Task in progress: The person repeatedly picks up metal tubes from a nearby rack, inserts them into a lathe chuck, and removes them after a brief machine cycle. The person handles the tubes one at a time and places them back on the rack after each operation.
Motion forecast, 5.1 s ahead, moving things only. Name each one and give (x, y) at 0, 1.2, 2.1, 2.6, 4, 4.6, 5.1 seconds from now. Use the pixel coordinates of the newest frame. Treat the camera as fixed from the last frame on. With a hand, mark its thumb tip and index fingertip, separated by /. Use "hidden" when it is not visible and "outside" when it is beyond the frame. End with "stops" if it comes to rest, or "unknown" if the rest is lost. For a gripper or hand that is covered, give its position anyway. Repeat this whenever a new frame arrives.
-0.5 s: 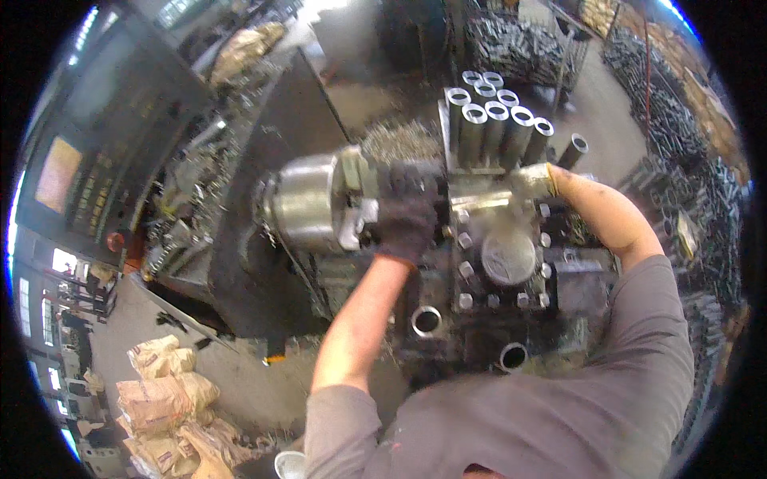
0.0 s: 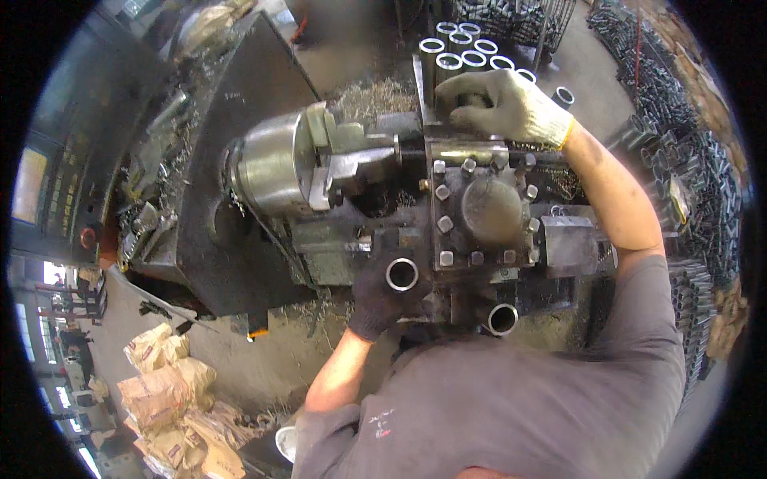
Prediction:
metal tube: (401, 277) (416, 151) (380, 161) (380, 161) hidden hidden hidden
metal tube: (499, 319) (499, 319) (499, 319) (529, 339) outside outside outside
left hand: (419, 283)/(407, 247) (241, 344)/(255, 345) (123, 198)/(97, 188) (388, 381)/(372, 331) (514, 435)/(519, 428) outside outside
right hand: (461, 123)/(443, 94) (438, 168)/(432, 145) (559, 114)/(566, 103) (486, 389)/(464, 384) outside outside outside

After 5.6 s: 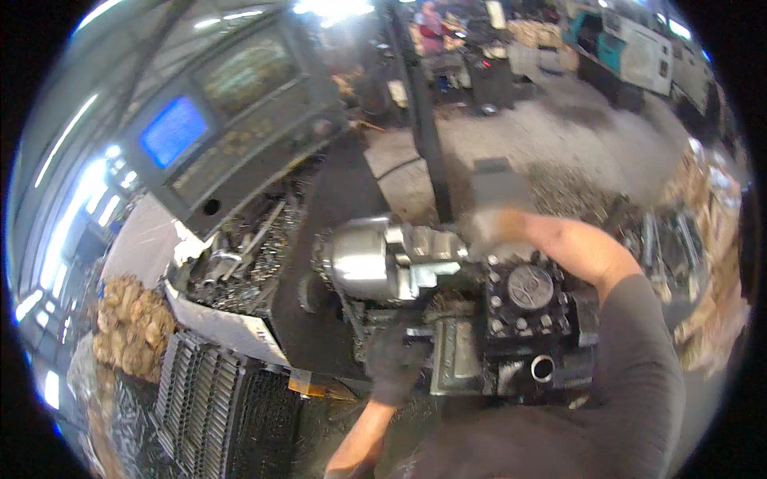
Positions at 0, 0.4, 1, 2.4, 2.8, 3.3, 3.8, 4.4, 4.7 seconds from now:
metal tube: (538, 369) (538, 369) (538, 369) (524, 365) (490, 232) (474, 252) (447, 250) (447, 250) hidden
metal tube: (455, 248) (467, 241) (478, 251) hidden hidden hidden hidden hidden hidden
left hand: (419, 347)/(404, 326) (468, 269)/(469, 232) (467, 254)/(462, 226) (388, 239)/(375, 197) (328, 380)/(340, 373) (296, 400)/(308, 390) (306, 396)/(300, 395) (311, 179)/(278, 152) (325, 144)/(310, 119)
right hand: (476, 258)/(475, 249) (481, 268)/(472, 255) (484, 263)/(484, 257) (514, 375)/(515, 347) (529, 236)/(526, 228) (501, 263)/(498, 257) (479, 243)/(473, 212) (560, 406)/(555, 383) (537, 429)/(540, 412)

